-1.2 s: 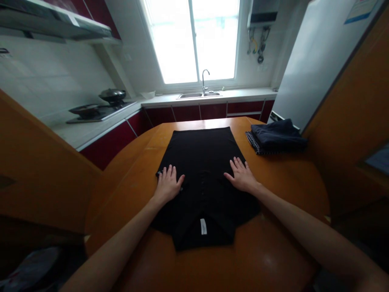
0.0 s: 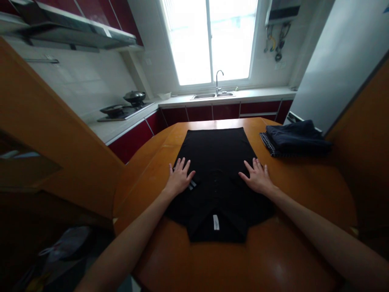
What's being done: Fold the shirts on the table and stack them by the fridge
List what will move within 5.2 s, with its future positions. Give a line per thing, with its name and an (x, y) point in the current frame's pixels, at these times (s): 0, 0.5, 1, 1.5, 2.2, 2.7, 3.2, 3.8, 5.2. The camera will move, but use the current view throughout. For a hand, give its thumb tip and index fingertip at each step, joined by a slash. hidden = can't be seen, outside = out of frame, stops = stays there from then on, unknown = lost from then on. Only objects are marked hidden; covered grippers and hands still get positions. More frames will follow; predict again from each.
black polo shirt: (217, 181) (217, 181) (217, 181) (216, 176) (217, 181) (217, 178) (217, 170) stops
left hand: (194, 170)/(190, 161) (202, 178)/(202, 168) (205, 182)/(207, 168) (213, 228)/(222, 196) (198, 257)/(209, 209) (191, 233)/(208, 213) (198, 195)/(191, 205) (215, 208)/(220, 190) (216, 223)/(221, 200)
right hand: (240, 172)/(246, 160) (231, 184)/(229, 171) (231, 183)/(229, 171) (231, 223)/(219, 198) (237, 249)/(224, 214) (240, 229)/(228, 216) (233, 193)/(229, 190) (231, 195)/(227, 186) (222, 219)/(223, 193)

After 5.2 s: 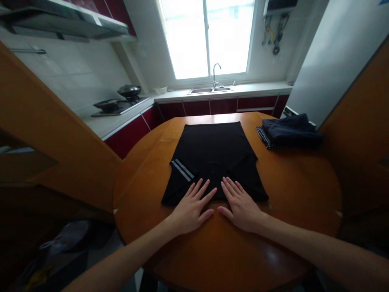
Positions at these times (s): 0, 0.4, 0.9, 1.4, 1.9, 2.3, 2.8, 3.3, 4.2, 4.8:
left hand: (213, 211)/(218, 190) (207, 216)/(213, 196) (211, 198)/(216, 183) (214, 203)/(215, 182) (195, 214)/(196, 189) (174, 208)/(180, 190) (207, 207)/(211, 184) (182, 209)/(192, 191) (168, 204)/(181, 198) (174, 198)/(181, 196)
right hand: (218, 207)/(220, 183) (224, 211)/(221, 186) (220, 210)/(214, 198) (218, 197)/(218, 181) (227, 204)/(225, 184) (244, 203)/(242, 181) (221, 205)/(216, 183) (249, 203)/(239, 185) (269, 200)/(252, 198) (261, 195)/(252, 195)

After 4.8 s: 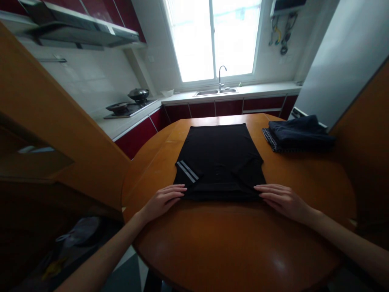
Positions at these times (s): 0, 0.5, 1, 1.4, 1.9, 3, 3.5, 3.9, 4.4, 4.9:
black polo shirt: (219, 165) (220, 177) (223, 191) (221, 175) (220, 165) (219, 164) stops
left hand: (179, 198)/(185, 196) (173, 221)/(182, 219) (171, 237)/(181, 234) (178, 183)/(179, 184) (193, 161)/(191, 165) (193, 158)/(191, 159) (219, 163)/(221, 154) (202, 166)/(198, 157) (172, 175)/(172, 170) (173, 190)/(171, 187)
right hand: (266, 199)/(258, 199) (282, 217)/(271, 216) (302, 233)/(288, 228) (276, 176)/(274, 180) (247, 156)/(250, 159) (246, 152)/(246, 154) (217, 159)/(216, 152) (233, 161)/(237, 153) (255, 160)/(254, 154) (270, 177)/(270, 173)

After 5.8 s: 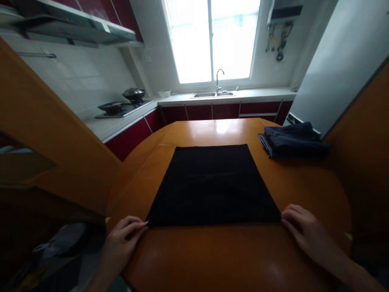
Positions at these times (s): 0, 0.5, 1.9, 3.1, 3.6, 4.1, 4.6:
left hand: (148, 226)/(147, 227) (182, 179)/(184, 173) (215, 199)/(218, 183) (204, 210)/(207, 191) (179, 229)/(175, 204) (165, 229)/(155, 203) (202, 229)/(207, 204)
right hand: (283, 219)/(283, 224) (239, 177)/(234, 174) (213, 195)/(209, 179) (220, 209)/(214, 190) (239, 232)/(237, 204) (265, 224)/(266, 197) (238, 222)/(232, 199)

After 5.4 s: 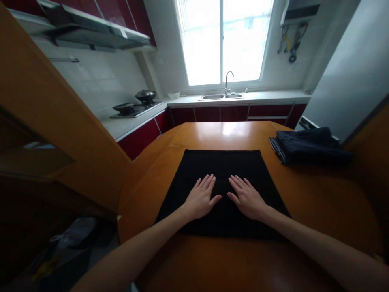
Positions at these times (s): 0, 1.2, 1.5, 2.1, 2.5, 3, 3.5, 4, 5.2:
black polo shirt: (222, 195) (222, 201) (222, 202) (223, 194) (223, 206) (224, 209) (224, 209) (224, 211) (221, 204)
left hand: (222, 196)/(217, 179) (191, 154)/(190, 150) (191, 154)/(189, 151) (179, 151)/(179, 150) (162, 201)/(168, 200) (152, 216)/(161, 214) (150, 227)/(163, 224) (154, 232)/(165, 217) (177, 189)/(176, 179)
right hand: (227, 194)/(228, 179) (254, 152)/(254, 149) (253, 154)/(254, 152) (266, 150)/(267, 152) (285, 205)/(278, 202) (303, 227)/(290, 224) (306, 238)/(291, 237) (301, 242)/(289, 233) (262, 191)/(265, 178)

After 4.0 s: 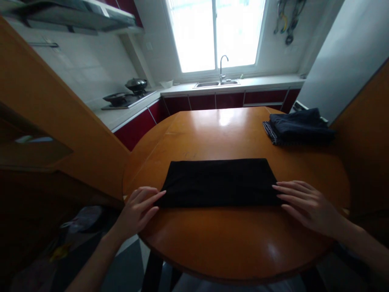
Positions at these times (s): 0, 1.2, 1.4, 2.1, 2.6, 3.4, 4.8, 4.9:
left hand: (158, 203)/(167, 191) (176, 170)/(174, 162) (182, 170)/(179, 161) (184, 197)/(185, 181) (207, 173)/(205, 160) (226, 169)/(223, 158) (220, 170)/(218, 159) (218, 171)/(218, 160)
right hand: (284, 202)/(274, 197) (254, 167)/(257, 157) (250, 168)/(253, 156) (248, 189)/(247, 173) (254, 168)/(257, 156) (255, 159)/(254, 155) (261, 168)/(257, 162) (261, 164)/(258, 159)

